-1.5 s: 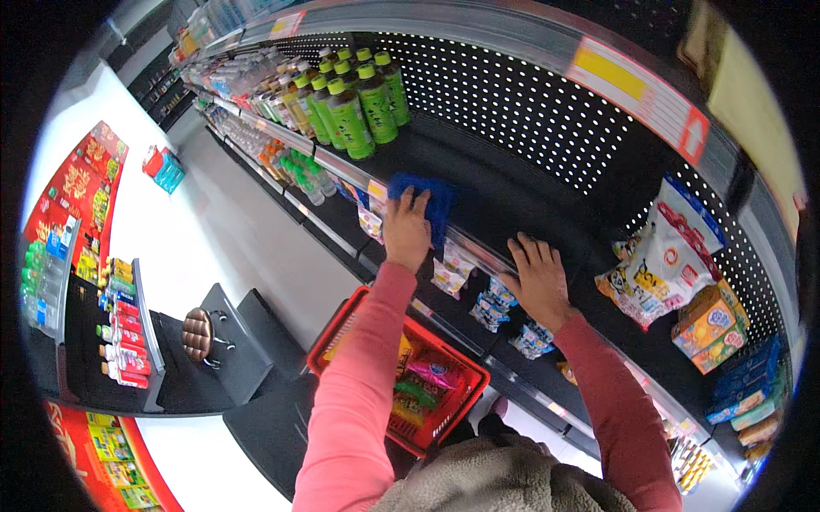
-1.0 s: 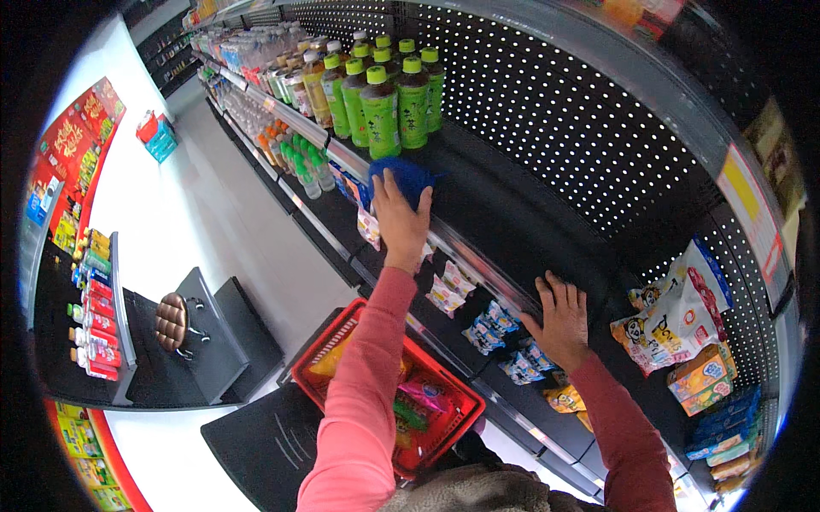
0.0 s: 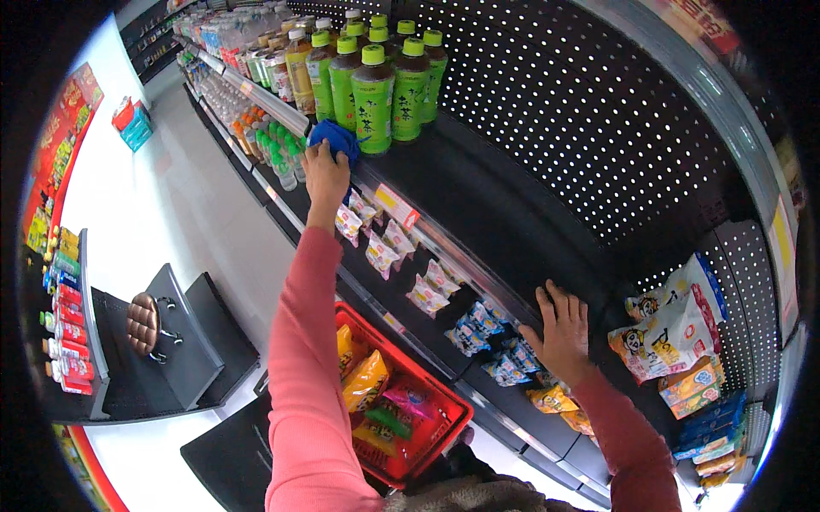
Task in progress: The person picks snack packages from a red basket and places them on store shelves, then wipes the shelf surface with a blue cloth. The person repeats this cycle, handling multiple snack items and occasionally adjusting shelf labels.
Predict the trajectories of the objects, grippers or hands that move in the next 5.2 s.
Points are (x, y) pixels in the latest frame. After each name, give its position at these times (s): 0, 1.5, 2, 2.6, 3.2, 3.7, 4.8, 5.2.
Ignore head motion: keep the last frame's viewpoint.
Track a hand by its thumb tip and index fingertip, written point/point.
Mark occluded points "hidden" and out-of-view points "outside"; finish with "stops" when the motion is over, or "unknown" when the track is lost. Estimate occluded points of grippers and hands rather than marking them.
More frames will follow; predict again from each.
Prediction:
blue cloth: (333, 142) (587, 268) (572, 287) (527, 194) (439, 135) (474, 198) (610, 242) (601, 213)
left hand: (341, 155)/(324, 140) (573, 294)/(574, 283) (563, 298)/(576, 284) (517, 203)/(526, 186) (430, 151)/(428, 141) (476, 214)/(470, 209) (597, 235)/(607, 224) (637, 182)/(649, 152)
right hand: (522, 329)/(541, 289) (564, 455)/(567, 450) (556, 454)/(557, 450) (558, 454)/(559, 452) (544, 460)/(543, 458) (538, 454)/(538, 450) (627, 403)/(625, 402) (629, 392)/(627, 401)

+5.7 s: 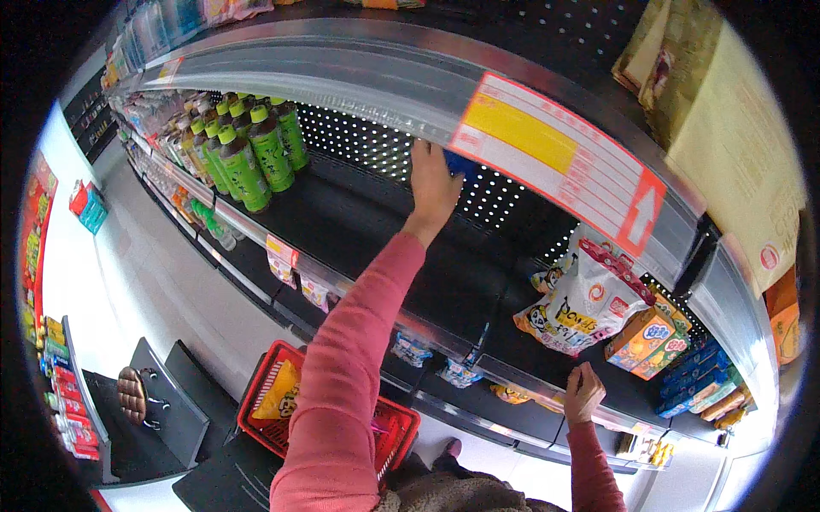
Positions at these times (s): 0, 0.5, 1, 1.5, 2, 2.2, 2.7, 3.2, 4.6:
blue cloth: (459, 166) (412, 171) (342, 113) (355, 144) (476, 181) (501, 227) (504, 270) (479, 322) (451, 469)
left hand: (458, 169)/(449, 141) (424, 171)/(405, 154) (382, 114)/(364, 104) (378, 147)/(363, 144) (477, 200)/(478, 179) (495, 232)/(505, 214) (484, 283)/(495, 269) (462, 320)/(468, 310) (420, 449)/(450, 441)
right hand: (578, 368)/(579, 378) (579, 369)/(581, 380) (580, 371)/(581, 380) (580, 371)/(581, 381) (576, 369)/(578, 377) (574, 368)/(576, 376) (569, 364)/(572, 373) (566, 361)/(570, 370) (459, 453)/(461, 450)

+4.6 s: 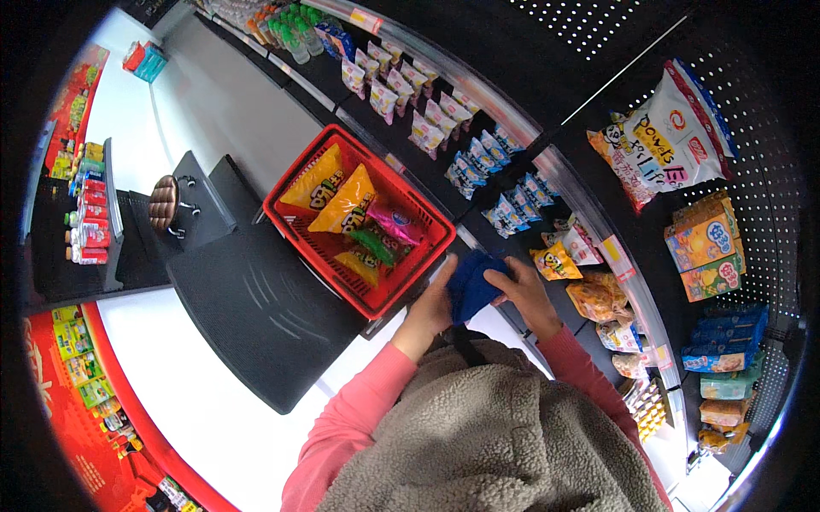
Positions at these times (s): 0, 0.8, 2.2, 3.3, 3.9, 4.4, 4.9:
blue cloth: (473, 283) (452, 245) (437, 220) stops
pink chip bag: (397, 224) (397, 224) (377, 212) (499, 67) (566, 42) (570, 31) (572, 27)
left hand: (446, 255)/(479, 264) (439, 249)/(437, 237) (377, 227)/(368, 225) (472, 7)/(478, 0) (535, 55)/(531, 26) (538, 36)/(536, 13) (540, 34)/(530, 8)
right hand: (487, 271)/(489, 274) (480, 257)/(485, 258) (485, 290)/(484, 287) (476, 124)/(511, 76) (549, 68)/(578, 58) (556, 54)/(591, 58) (565, 57)/(597, 63)

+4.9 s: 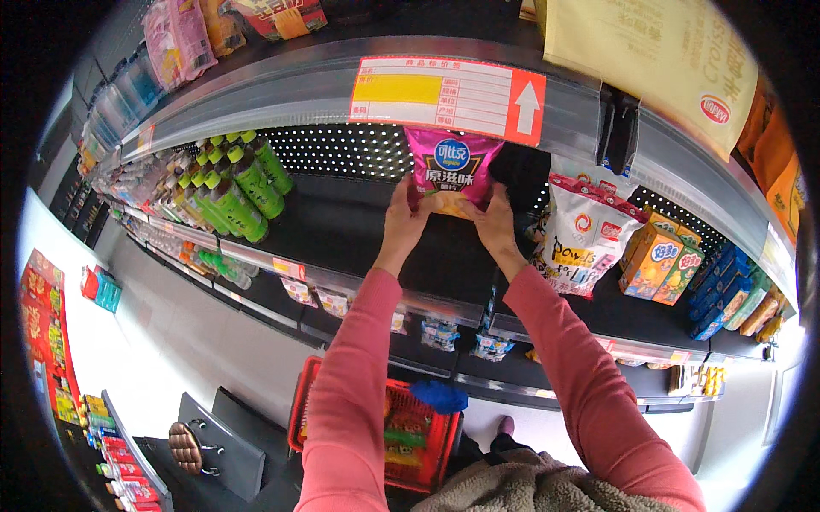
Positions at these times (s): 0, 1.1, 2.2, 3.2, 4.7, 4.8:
green snack bag: (406, 436) (399, 434) (404, 432) (456, 210) (436, 195) (437, 194)
left hand: (430, 197)/(409, 174) (416, 435)/(414, 451) (364, 433)/(363, 426) (425, 177)/(410, 156) (425, 232)/(393, 194) (420, 234)/(388, 195)
right hand: (460, 201)/(487, 182) (480, 417)/(475, 409) (445, 414)/(437, 374) (444, 247)/(465, 214) (444, 234)/(472, 202) (446, 236)/(476, 204)

